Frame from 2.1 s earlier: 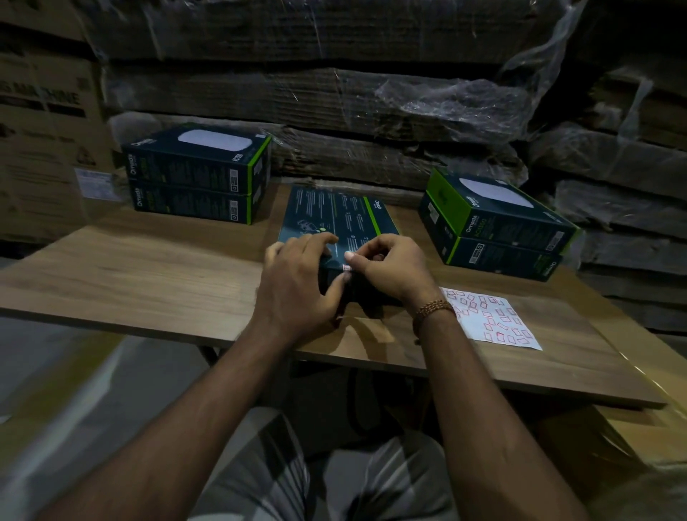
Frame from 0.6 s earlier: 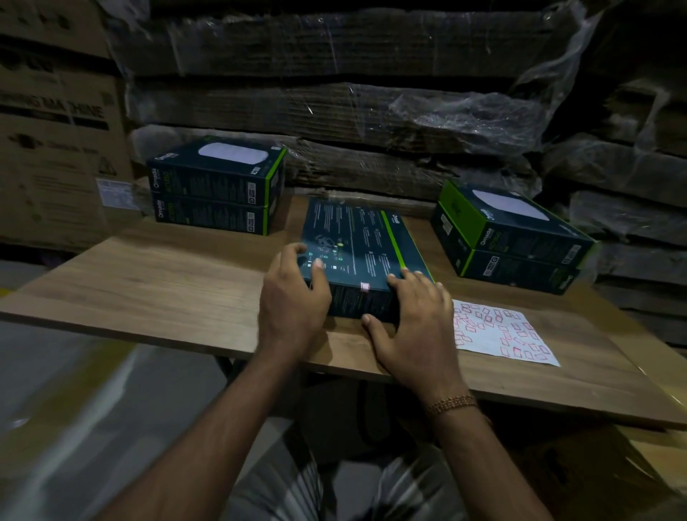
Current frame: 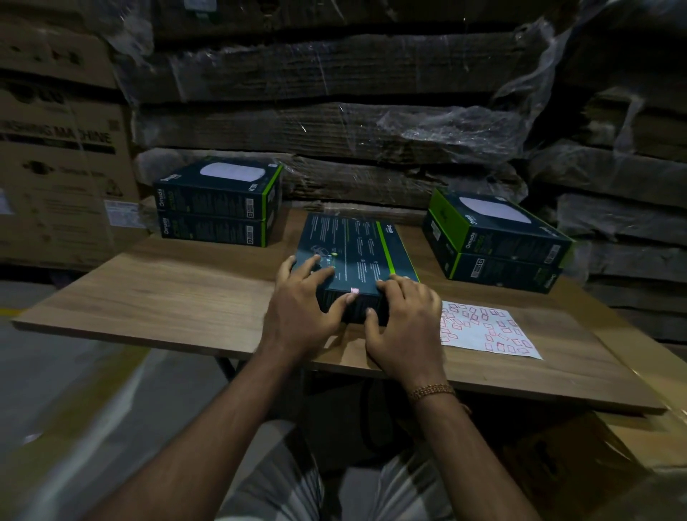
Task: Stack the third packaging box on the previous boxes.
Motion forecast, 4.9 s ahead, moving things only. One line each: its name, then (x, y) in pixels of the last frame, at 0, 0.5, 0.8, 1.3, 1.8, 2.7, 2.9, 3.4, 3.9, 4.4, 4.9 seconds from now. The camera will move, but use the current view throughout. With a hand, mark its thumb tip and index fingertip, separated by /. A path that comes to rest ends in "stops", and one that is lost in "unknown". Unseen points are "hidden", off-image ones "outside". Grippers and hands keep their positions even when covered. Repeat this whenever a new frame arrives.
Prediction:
dark teal and green Omada box: (352, 263) (352, 263) (353, 275) (353, 295) (343, 270) (383, 196) (407, 195) (423, 196) (478, 176) (506, 203) (474, 213)
left hand: (351, 294)/(329, 266) (333, 269)/(319, 260) (305, 284)/(296, 274) (276, 311)/(232, 316) (337, 251)/(292, 281) (438, 147)/(405, 90) (466, 202)/(445, 106) (400, 214)/(402, 155) (446, 183)/(474, 134) (478, 207)/(510, 166) (496, 220)/(465, 178)
right hand: (370, 311)/(380, 289) (353, 315)/(382, 276) (339, 344)/(384, 295) (363, 383)/(386, 320) (352, 331)/(381, 280) (497, 45)/(452, 109) (461, 109)/(476, 127) (504, 167)/(497, 173) (577, 159)/(570, 157) (585, 197)/(581, 191) (545, 225)/(556, 224)

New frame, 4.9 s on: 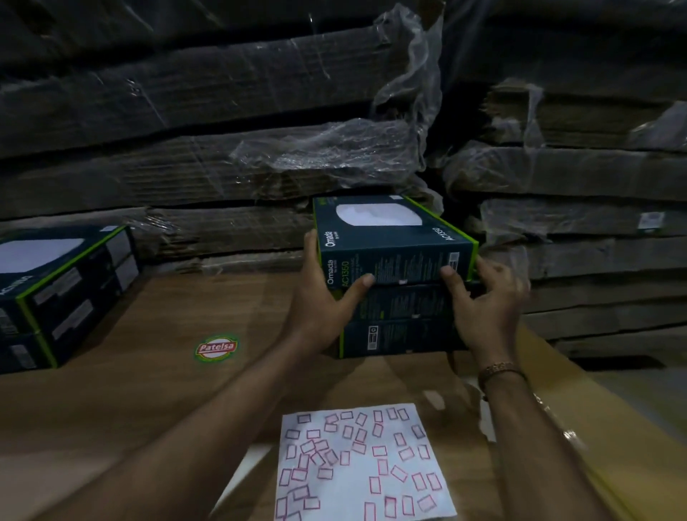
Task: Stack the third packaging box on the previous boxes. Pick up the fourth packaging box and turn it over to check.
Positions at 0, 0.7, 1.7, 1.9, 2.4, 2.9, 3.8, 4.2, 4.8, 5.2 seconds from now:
dark teal and green Omada box: (392, 238) (408, 239) (408, 239) (408, 239) (407, 240) (427, 224) stops
dark teal and green Omada box: (43, 274) (43, 274) (43, 274) (43, 274) (43, 274) (43, 274) (76, 272) (83, 277) (111, 282) (165, 298)
left hand: (372, 279)/(322, 224) (377, 285)/(336, 227) (375, 284)/(334, 230) (376, 287)/(333, 231) (324, 302)/(296, 251) (64, 306)/(54, 267) outside outside outside outside
right hand: (446, 268)/(462, 260) (469, 280)/(478, 261) (459, 286)/(480, 259) (459, 283)/(480, 261) (411, 289)/(457, 244) (152, 338)/(176, 338) outside outside/(29, 276) (2, 338)/(33, 277) (35, 400)/(88, 306)

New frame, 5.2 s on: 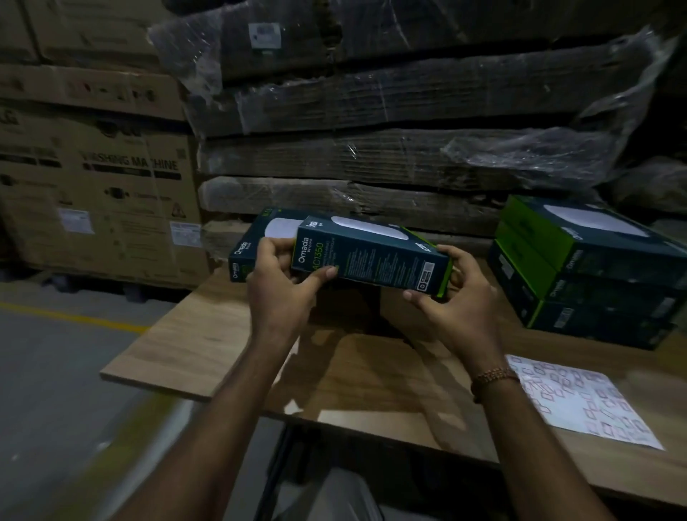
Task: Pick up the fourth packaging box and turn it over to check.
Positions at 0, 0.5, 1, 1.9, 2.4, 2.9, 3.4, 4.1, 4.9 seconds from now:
dark teal and green Omada box: (371, 254) (406, 290) (391, 302) (443, 271) (436, 297) (429, 310) (395, 321) (359, 314) (379, 317)
left hand: (331, 272)/(296, 244) (372, 337)/(335, 308) (391, 330)/(364, 341) (466, 334)/(473, 242) (425, 351)/(369, 285) (414, 354)/(364, 310) (377, 348)/(289, 355) (282, 326)/(284, 335) (305, 363)/(282, 363)
right hand: (405, 295)/(436, 247) (465, 359)/(504, 306) (448, 392)/(486, 346) (495, 289)/(540, 219) (557, 344)/(565, 316) (533, 390)/(546, 350) (448, 440)/(460, 383) (461, 403)/(525, 327) (473, 376)/(530, 328)

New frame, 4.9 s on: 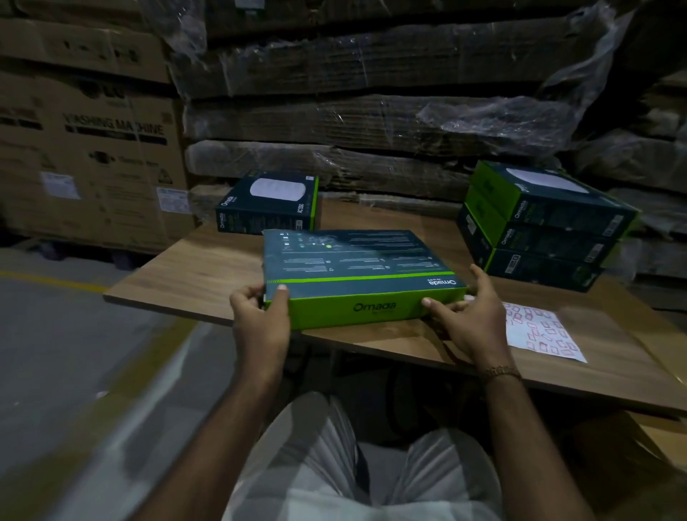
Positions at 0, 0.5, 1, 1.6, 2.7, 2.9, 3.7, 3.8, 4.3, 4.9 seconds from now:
dark teal and green Omada box: (357, 275) (368, 281) (378, 276) (396, 280) (394, 263) (395, 264) (390, 255) (389, 253) (389, 257) (382, 261)
white sheet of red-bordered labels: (531, 329) (531, 329) (531, 329) (557, 349) (544, 343) stops
left hand: (282, 284)/(263, 286) (266, 269)/(260, 270) (378, 280)/(313, 272) (367, 265)/(352, 261) (388, 286)/(363, 251) (390, 290)/(369, 251) (351, 254)/(339, 244) (337, 242)/(340, 247) (360, 260)/(342, 246) (360, 270)/(345, 248)
right hand: (425, 301)/(475, 263) (440, 313)/(468, 298) (409, 333)/(428, 317) (436, 329)/(485, 281) (426, 297)/(460, 285) (429, 297)/(461, 284) (429, 290)/(460, 269) (424, 279)/(456, 258) (435, 293)/(463, 278) (452, 297)/(465, 290)

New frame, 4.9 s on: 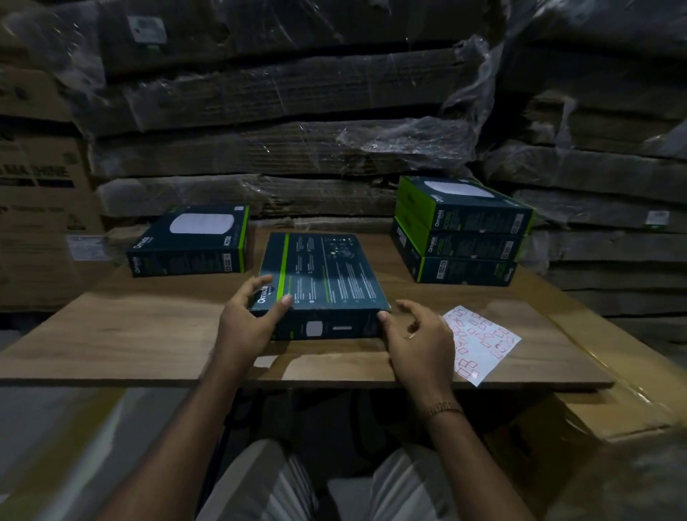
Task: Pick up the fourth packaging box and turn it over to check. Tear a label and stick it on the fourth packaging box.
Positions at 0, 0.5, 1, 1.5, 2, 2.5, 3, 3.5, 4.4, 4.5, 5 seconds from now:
white sheet of red-bordered labels: (478, 342) (456, 334) (449, 328) (447, 326) (445, 325) (445, 325) (443, 325) (441, 324) (441, 324) (442, 324) (445, 328)
left hand: (289, 298)/(273, 277) (390, 355)/(401, 328) (432, 338)/(427, 316) (431, 338)/(438, 320) (432, 337)/(427, 317) (431, 337)/(436, 314) stops
right hand: (385, 311)/(397, 302) (484, 357)/(459, 337) (481, 315)/(463, 308) (465, 333)/(448, 328) (463, 335)/(448, 334) (462, 332)/(451, 335) (451, 334)/(452, 335) (450, 324)/(450, 327) (451, 323)/(451, 328) (451, 323)/(451, 327) (457, 320)/(453, 324)

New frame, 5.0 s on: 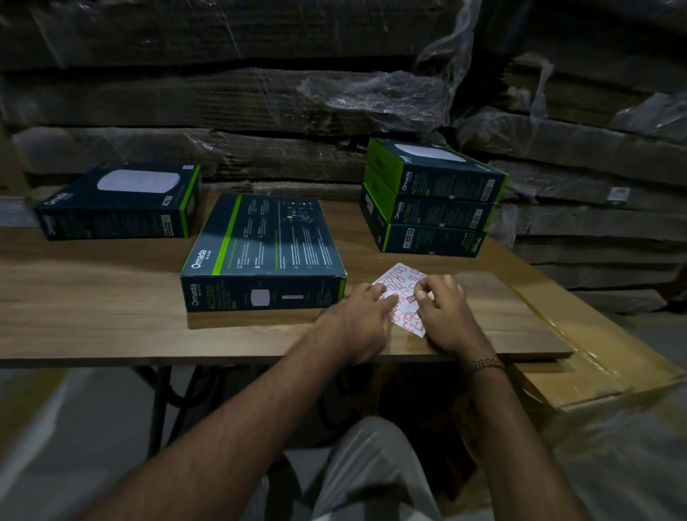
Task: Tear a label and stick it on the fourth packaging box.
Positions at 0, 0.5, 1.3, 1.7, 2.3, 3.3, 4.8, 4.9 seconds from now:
white sheet of red-bordered labels: (405, 298) (404, 292) (392, 287) stops
small red-bordered label: (419, 293) (416, 294) (382, 278) (282, 263) (264, 275) (261, 265) (265, 275) (264, 276)
left hand: (393, 311)/(396, 290) (395, 311)/(394, 269) (245, 257)/(251, 249) (250, 269)/(255, 258) (238, 273)/(254, 257) (263, 279)/(254, 254) (261, 279)/(247, 247) (261, 278)/(246, 242)
right hand: (419, 290)/(415, 295) (415, 290)/(419, 295) (385, 279)/(385, 284) (286, 260)/(281, 262) (261, 271)/(260, 261) (259, 268)/(260, 259) (259, 269)/(277, 259) (261, 272)/(277, 259)

